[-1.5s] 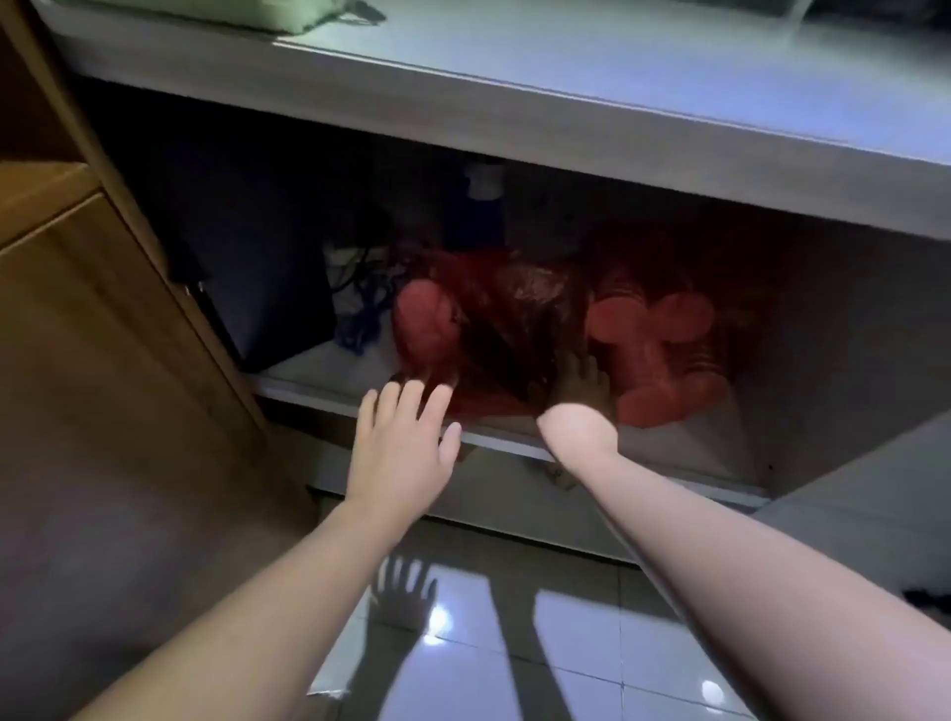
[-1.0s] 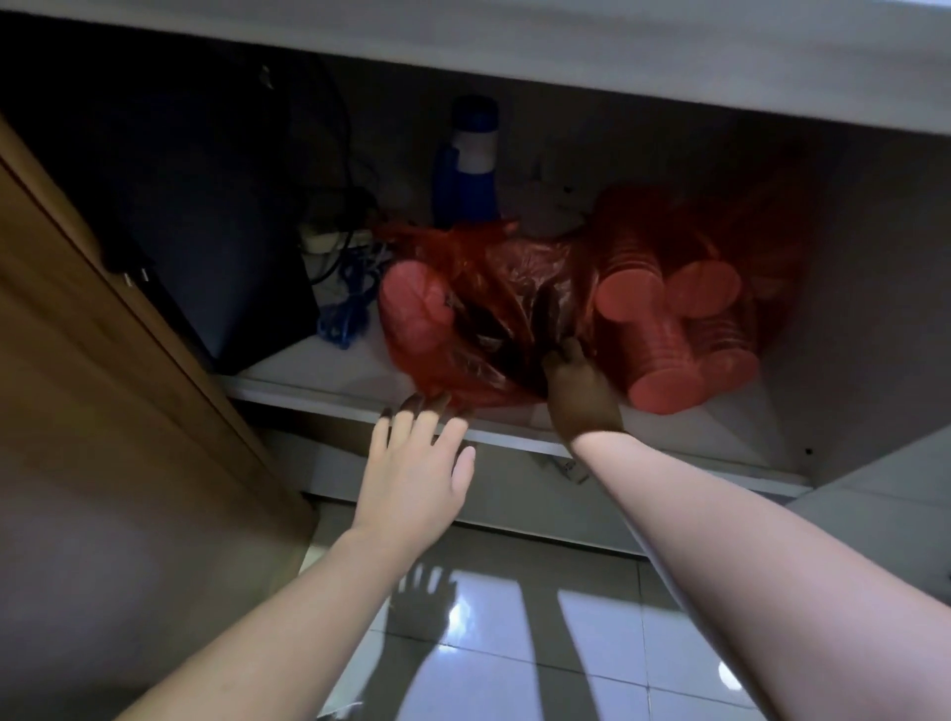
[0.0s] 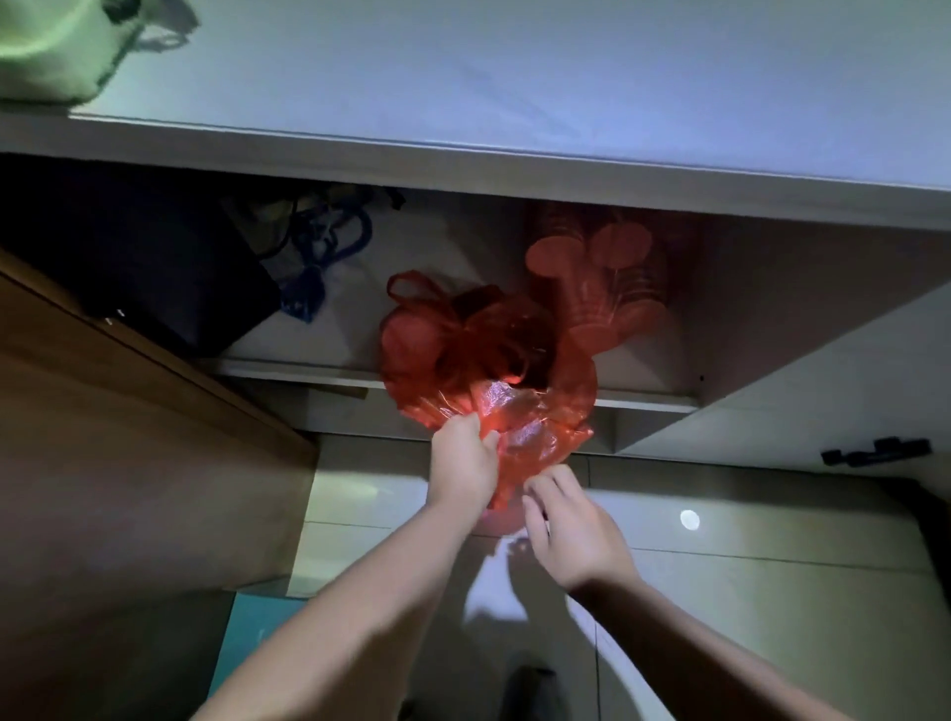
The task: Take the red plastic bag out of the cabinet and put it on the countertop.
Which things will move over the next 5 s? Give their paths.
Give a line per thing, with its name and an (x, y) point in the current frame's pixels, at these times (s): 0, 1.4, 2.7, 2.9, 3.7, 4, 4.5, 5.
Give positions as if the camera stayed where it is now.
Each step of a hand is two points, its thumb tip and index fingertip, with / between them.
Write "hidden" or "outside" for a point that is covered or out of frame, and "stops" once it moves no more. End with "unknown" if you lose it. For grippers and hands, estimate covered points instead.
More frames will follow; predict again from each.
red plastic bag of black lids: (487, 389) (672, 702) hidden hidden hidden hidden hidden hidden
left hand: (488, 431)/(485, 447) outside/(561, 595) unknown
right hand: (527, 502)/(527, 500) (761, 652)/(720, 608) unknown

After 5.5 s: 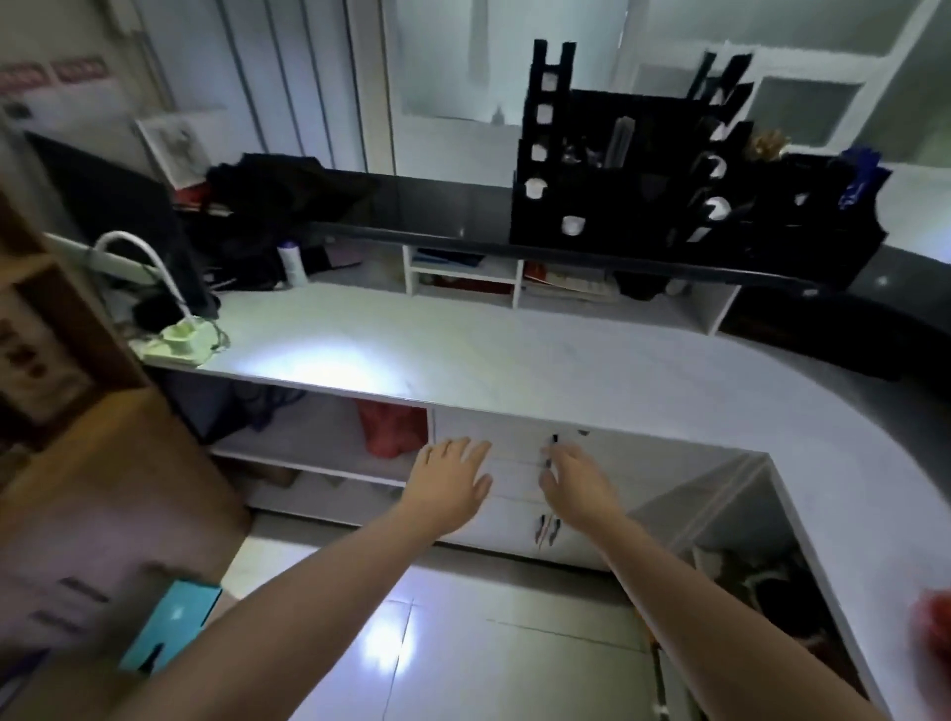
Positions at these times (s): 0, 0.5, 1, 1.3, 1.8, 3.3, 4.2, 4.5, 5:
red plastic bag of stacked cups: (392, 428) (392, 428) (392, 428) (392, 428) (392, 428) (365, 453) (363, 463) (358, 460) (354, 486)
left hand: (488, 473)/(485, 440) (255, 485)/(266, 460) (256, 450)/(260, 435) (275, 437)/(282, 425) (311, 450)/(316, 439) (355, 467)/(360, 445) (364, 462)/(380, 455) (363, 462)/(370, 458) (325, 493)/(347, 479)
right hand: (547, 469)/(545, 449) (345, 480)/(346, 463) (315, 450)/(317, 439) (319, 439)/(324, 430) (344, 446)/(353, 444) (354, 494)/(354, 502) (363, 510)/(359, 512) (372, 478)/(369, 459) (377, 483)/(367, 478)

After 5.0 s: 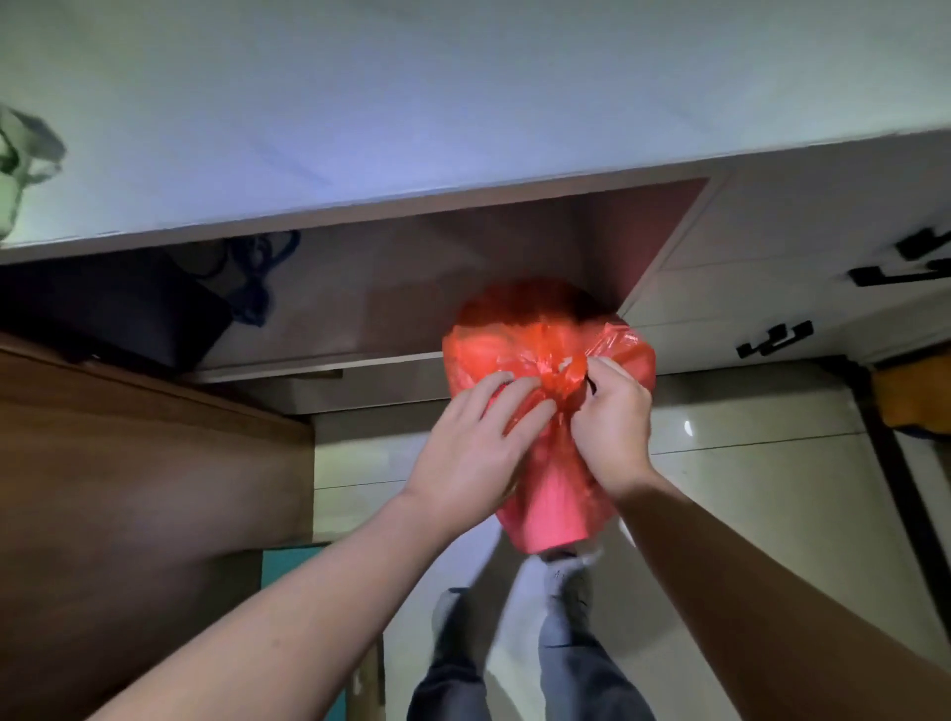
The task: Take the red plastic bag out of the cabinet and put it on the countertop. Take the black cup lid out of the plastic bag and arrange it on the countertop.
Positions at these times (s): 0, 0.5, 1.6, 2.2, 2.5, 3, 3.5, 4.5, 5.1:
red plastic bag of stacked cups: (547, 409) outside hidden hidden hidden hidden hidden hidden hidden
left hand: (507, 450)/(538, 404) (862, 672)/(873, 565) unknown
right hand: (595, 390)/(569, 385) outside unknown

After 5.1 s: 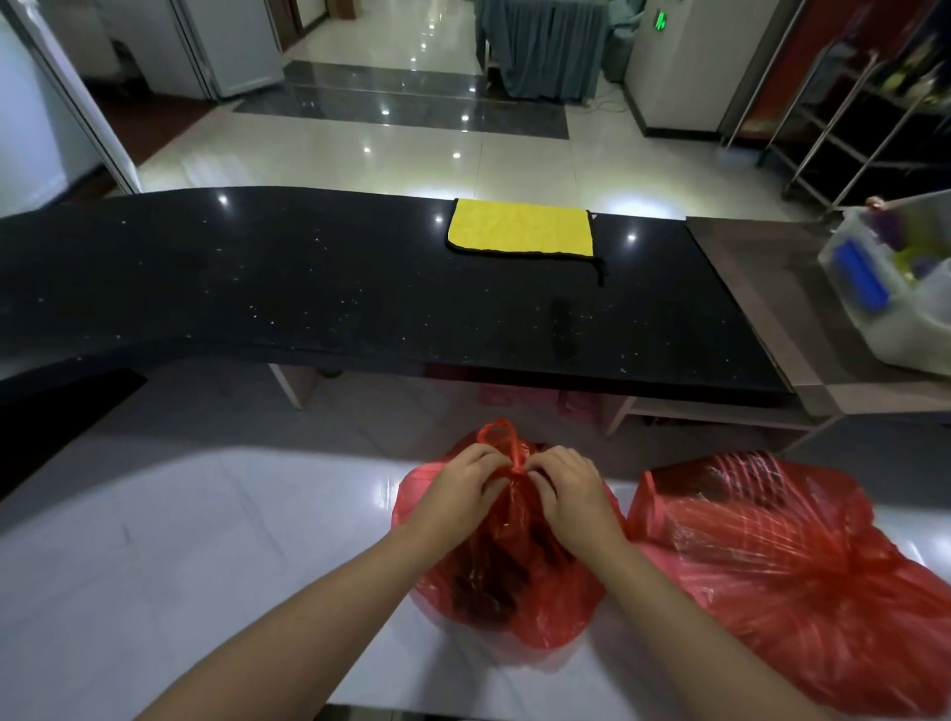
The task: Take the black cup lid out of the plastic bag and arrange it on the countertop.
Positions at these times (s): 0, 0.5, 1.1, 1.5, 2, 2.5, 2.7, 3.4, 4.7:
left hand: (502, 478)/(509, 463) (518, 480)/(522, 475) (511, 479)/(513, 476) (518, 482)/(522, 469) (521, 472)/(520, 475) (522, 483)/(536, 465) (531, 480)/(533, 476) (496, 473)/(518, 448) (491, 459)/(492, 440)
right hand: (533, 475)/(527, 471) (529, 492)/(528, 477) (536, 488)/(541, 490) (545, 502)/(545, 498) (548, 496)/(552, 492) (559, 512)/(560, 498) (549, 511)/(552, 491) (561, 503)/(553, 489) (568, 465)/(553, 451)

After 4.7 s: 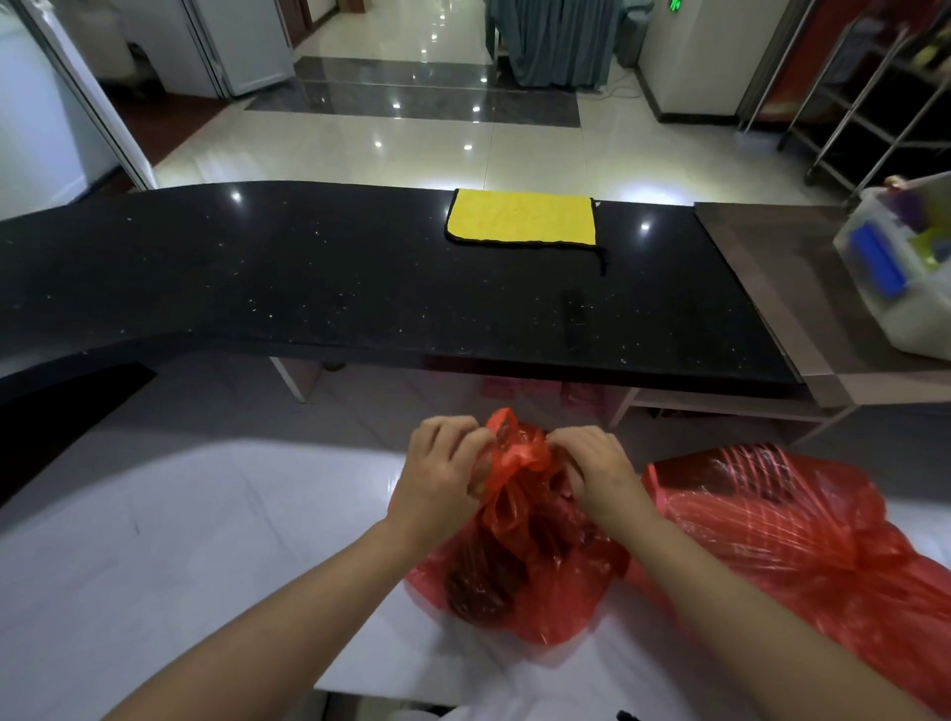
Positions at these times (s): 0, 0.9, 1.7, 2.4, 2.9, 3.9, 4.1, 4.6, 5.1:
red plastic bag of black lids: (516, 543) (511, 540) (505, 529) (496, 535) (507, 539) (504, 549) (498, 546) (504, 551) (503, 552)
ribbed stack of black cup lids: hidden hidden hidden hidden hidden (485, 596) (485, 596) (485, 596) (457, 609)
left hand: (485, 451)/(485, 432) (492, 471)/(496, 465) (466, 450)/(476, 444) (420, 448)/(456, 406) (459, 485)/(495, 463) (406, 429)/(414, 411) (470, 487)/(497, 465) (445, 622)/(445, 580) (434, 612)/(429, 617)
right hand: (565, 458)/(549, 443) (556, 477)/(551, 471) (581, 505)/(552, 474) (590, 556)/(573, 547) (505, 573)/(501, 565) (545, 677)/(550, 677) (525, 626)/(526, 624) (566, 526)/(583, 517) (484, 587)/(493, 542)

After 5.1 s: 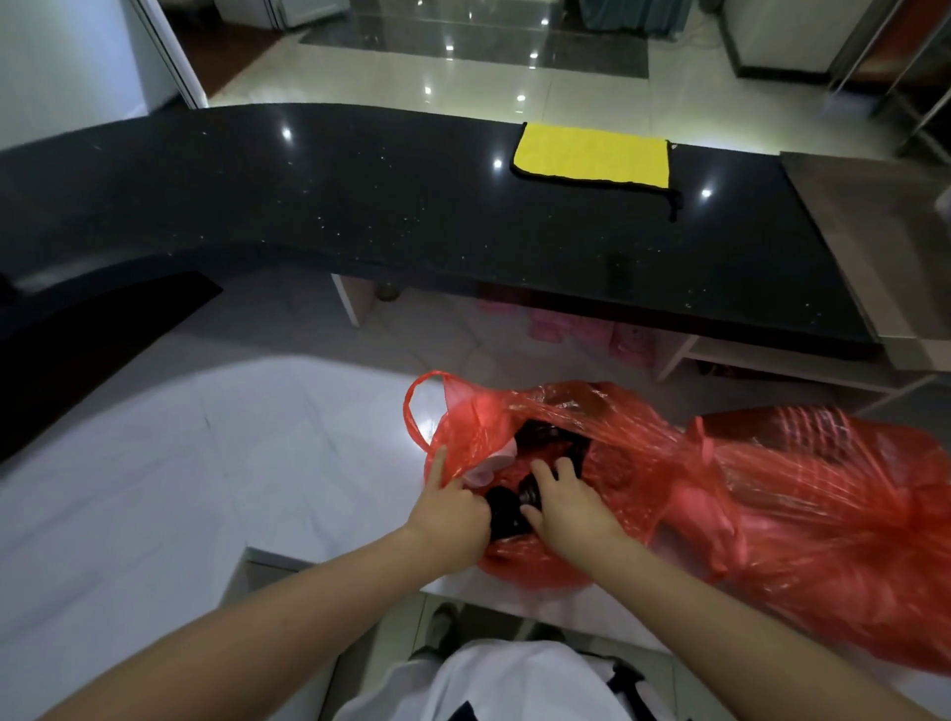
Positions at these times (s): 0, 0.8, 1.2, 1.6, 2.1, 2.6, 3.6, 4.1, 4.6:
ribbed stack of black cup lids: (510, 508) (532, 502) (529, 490) (543, 499) (557, 487) hidden hidden hidden hidden
stack of black cup lids: (569, 455) (569, 455) (569, 455) (569, 455) (569, 455) (618, 461) (609, 464) (610, 459) (606, 445)
left hand: (477, 520)/(470, 526) (533, 511)/(511, 508) (529, 503)/(512, 466) (523, 500)/(503, 485) (499, 483)/(502, 471) (590, 483)/(614, 439) (596, 491)/(635, 477) (588, 496)/(635, 476) (581, 486)/(627, 430)
right hand: (525, 505)/(536, 467) (537, 514)/(547, 464) (547, 495)/(543, 459) (590, 471)/(586, 470) (645, 475)/(644, 480) (655, 465)/(653, 465) (655, 479)/(650, 472) (657, 459)/(653, 464) (642, 429)/(634, 453)

